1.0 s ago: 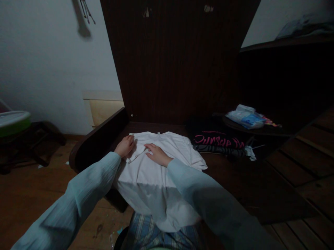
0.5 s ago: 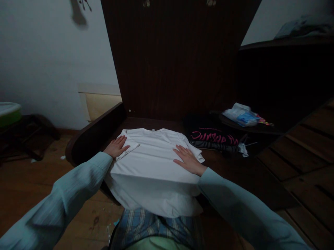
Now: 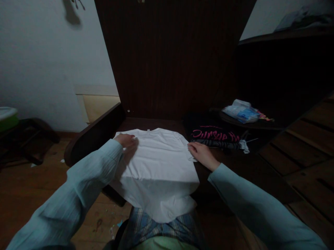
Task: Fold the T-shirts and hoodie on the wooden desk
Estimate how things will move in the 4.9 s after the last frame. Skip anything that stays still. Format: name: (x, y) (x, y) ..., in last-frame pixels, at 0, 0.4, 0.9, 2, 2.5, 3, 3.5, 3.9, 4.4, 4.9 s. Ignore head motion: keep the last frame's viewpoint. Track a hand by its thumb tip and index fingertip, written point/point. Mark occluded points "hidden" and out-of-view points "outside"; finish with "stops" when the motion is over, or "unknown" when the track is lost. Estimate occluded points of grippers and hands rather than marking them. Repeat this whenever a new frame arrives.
left hand: (140, 142)/(139, 139) (155, 147)/(156, 140) (155, 148)/(156, 141) (173, 134)/(169, 137) (171, 131)/(171, 132) (169, 138)/(174, 134) (174, 137)/(175, 131) (168, 138)/(168, 134) (166, 143)/(168, 138) (163, 143)/(166, 138)
right hand: (188, 149)/(186, 146) (196, 147)/(195, 148) (177, 127)/(176, 127) (181, 156)/(178, 153) (184, 156)/(181, 154) (185, 158)/(180, 155) (178, 159)/(173, 159) (178, 161)/(173, 158) (178, 159)/(176, 159) (180, 157)/(178, 158)

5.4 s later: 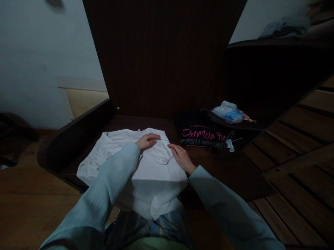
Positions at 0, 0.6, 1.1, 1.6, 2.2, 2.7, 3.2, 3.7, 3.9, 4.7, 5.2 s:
left hand: (157, 141)/(160, 140) (156, 145)/(160, 142) (156, 145)/(160, 142) (156, 144)/(160, 142) (155, 143)/(159, 141) (134, 145)/(134, 140) (119, 154)/(115, 144) (122, 141)/(125, 139) (115, 141)/(115, 137) (112, 145)/(111, 144) (131, 155)/(130, 148)
right hand: (171, 150)/(167, 147) (165, 162)/(166, 164) (164, 164)/(166, 164) (166, 163)/(166, 165) (166, 161)/(163, 155) (163, 162)/(160, 153) (167, 161)/(164, 152) (162, 146)/(163, 145) (138, 144)/(136, 143) (128, 152)/(126, 149) (133, 142)/(130, 142)

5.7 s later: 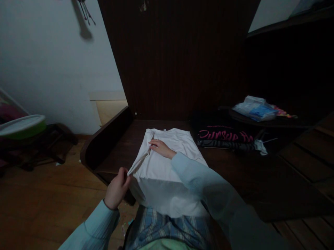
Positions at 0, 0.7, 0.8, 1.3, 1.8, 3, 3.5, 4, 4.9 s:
left hand: (129, 174)/(127, 175) (148, 198)/(148, 192) (152, 199)/(148, 197) (159, 155)/(155, 144) (159, 156)/(155, 146) (167, 150)/(169, 148) (166, 151)/(167, 150) (166, 150)/(167, 151) (166, 154)/(167, 148)
right hand: (150, 147)/(147, 144) (151, 144)/(148, 141) (152, 143)/(149, 140) (152, 139)/(149, 137) (152, 136)/(152, 135) (176, 149)/(175, 143) (176, 149)/(175, 142) unknown

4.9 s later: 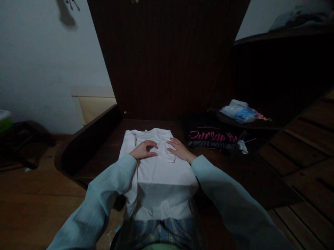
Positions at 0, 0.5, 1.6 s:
right hand: (167, 150)/(166, 143) (167, 150)/(166, 143) (172, 141)/(172, 134)

